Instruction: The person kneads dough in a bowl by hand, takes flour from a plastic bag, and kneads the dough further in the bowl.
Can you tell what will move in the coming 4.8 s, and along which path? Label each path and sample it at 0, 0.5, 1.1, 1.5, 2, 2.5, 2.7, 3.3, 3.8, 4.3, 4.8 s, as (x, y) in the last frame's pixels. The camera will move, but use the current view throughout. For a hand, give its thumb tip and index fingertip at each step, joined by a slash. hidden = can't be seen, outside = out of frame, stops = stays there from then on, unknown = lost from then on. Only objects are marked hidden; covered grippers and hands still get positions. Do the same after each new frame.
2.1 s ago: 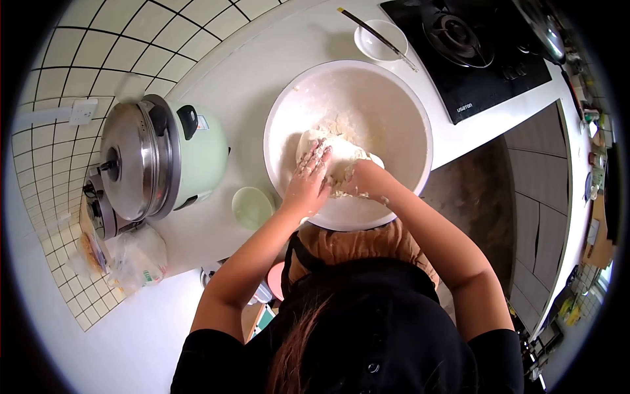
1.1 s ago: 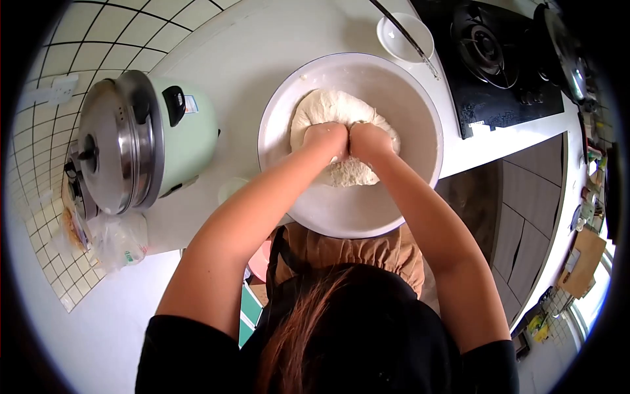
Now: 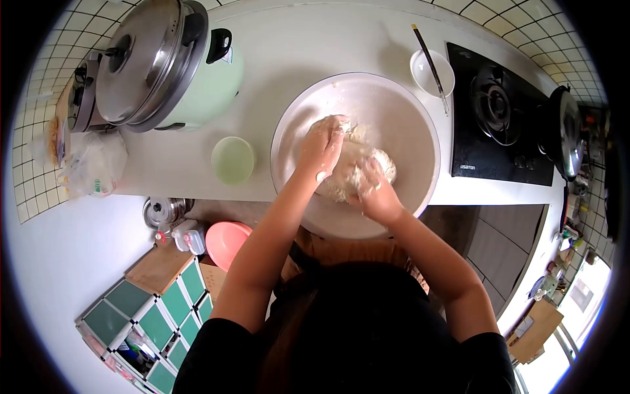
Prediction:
lump of pale dough: (352, 164) (366, 160) (350, 124) (352, 128) (359, 139) (360, 153) (355, 155) (353, 147) (347, 121) (348, 136) (353, 128)
left hand: (340, 132)/(340, 126) (362, 161)/(353, 140) (342, 100)/(334, 87) (336, 96)/(338, 88) (347, 107)/(342, 98) (368, 166)/(357, 135) (363, 177)/(356, 148) (339, 134)/(334, 125) (340, 89)/(336, 83) (313, 105)/(319, 94) (273, 136)/(280, 127)
right hand: (351, 191)/(347, 171) (367, 167)/(375, 152) (345, 99)/(345, 81) (350, 103)/(349, 85) (380, 180)/(372, 160) (403, 113)/(403, 102) (378, 130)/(373, 121) (356, 157)/(362, 135) (350, 92)/(350, 84) (351, 108)/(343, 101) (320, 169)/(308, 152)

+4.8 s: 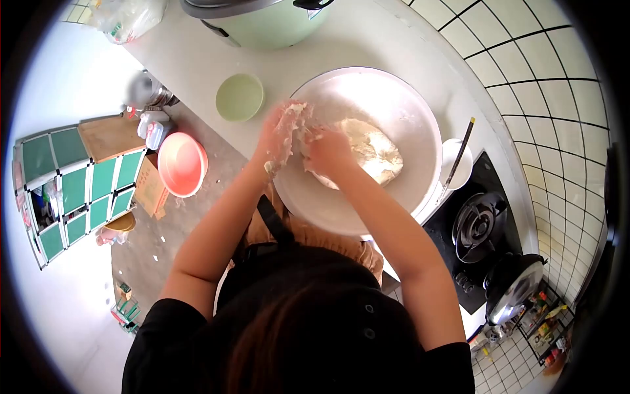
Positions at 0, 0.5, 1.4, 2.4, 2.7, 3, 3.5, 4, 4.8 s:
lump of pale dough: (359, 154) (398, 169) (410, 153) (353, 153) (360, 152) (353, 147) (345, 169) (331, 175) (346, 151)
left hand: (295, 109)/(306, 106) (389, 180)/(405, 164) (410, 148)/(420, 137) (343, 141)/(353, 127) (351, 143)/(370, 123) (383, 96)/(383, 95) (376, 148)/(370, 144) (333, 172)/(349, 156) (367, 123)/(372, 118)
right hand: (307, 163)/(308, 141) (398, 199)/(404, 181) (421, 135)/(429, 124) (386, 148)/(398, 149) (382, 130)/(395, 134) (369, 126)/(390, 132) (319, 192)/(327, 183) (353, 164)/(370, 156) (373, 128)/(385, 127)

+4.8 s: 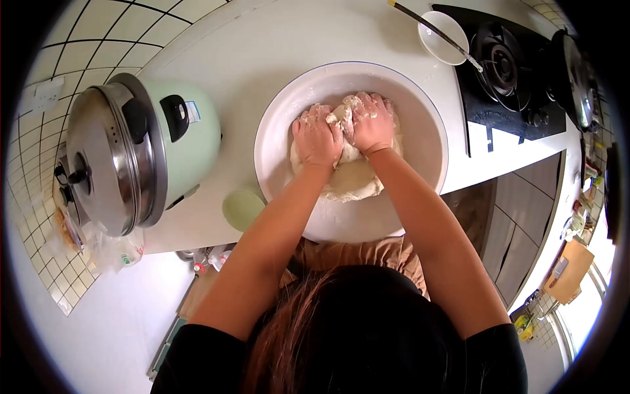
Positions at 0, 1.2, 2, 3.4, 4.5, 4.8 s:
lump of pale dough: (346, 156) (336, 193) (322, 167) (325, 174) (337, 181) (339, 162)
left hand: (333, 119)/(331, 108) (346, 153)/(343, 149) (338, 153)/(331, 131) (236, 205)/(246, 186) (383, 195)/(386, 172) (359, 166)/(359, 145)
right hand: (341, 115)/(348, 100) (327, 224)/(326, 209) (337, 149)/(340, 130) (283, 192)/(275, 167) (345, 182)/(340, 152) (314, 146)/(307, 126)

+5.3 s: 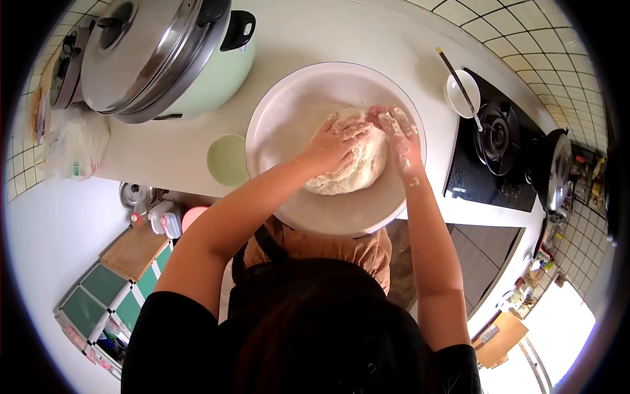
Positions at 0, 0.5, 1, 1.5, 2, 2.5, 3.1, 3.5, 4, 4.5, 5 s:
lump of pale dough: (346, 155) (354, 156) (337, 149) (335, 153) (336, 153) (339, 159) (320, 169) (329, 169) (337, 168) (336, 176) (340, 179)
left hand: (353, 154)/(366, 135) (349, 171)/(363, 144) (307, 117)/(309, 116) (317, 129)/(317, 130) (304, 137)/(310, 134) (312, 150)/(320, 141) (323, 214)/(322, 176) (315, 201)/(299, 154) (317, 196)/(301, 157) (321, 202)/(307, 178) (330, 208)/(318, 179)
right hand: (379, 118)/(370, 113) (381, 156)/(387, 144) (367, 151)/(381, 150) (352, 158)/(363, 151) (346, 177)/(359, 157) (354, 178)/(362, 160) (329, 122)/(347, 104) (336, 151)/(344, 135) (346, 152)/(357, 131) (356, 181)/(364, 158) (367, 192)/(371, 167)

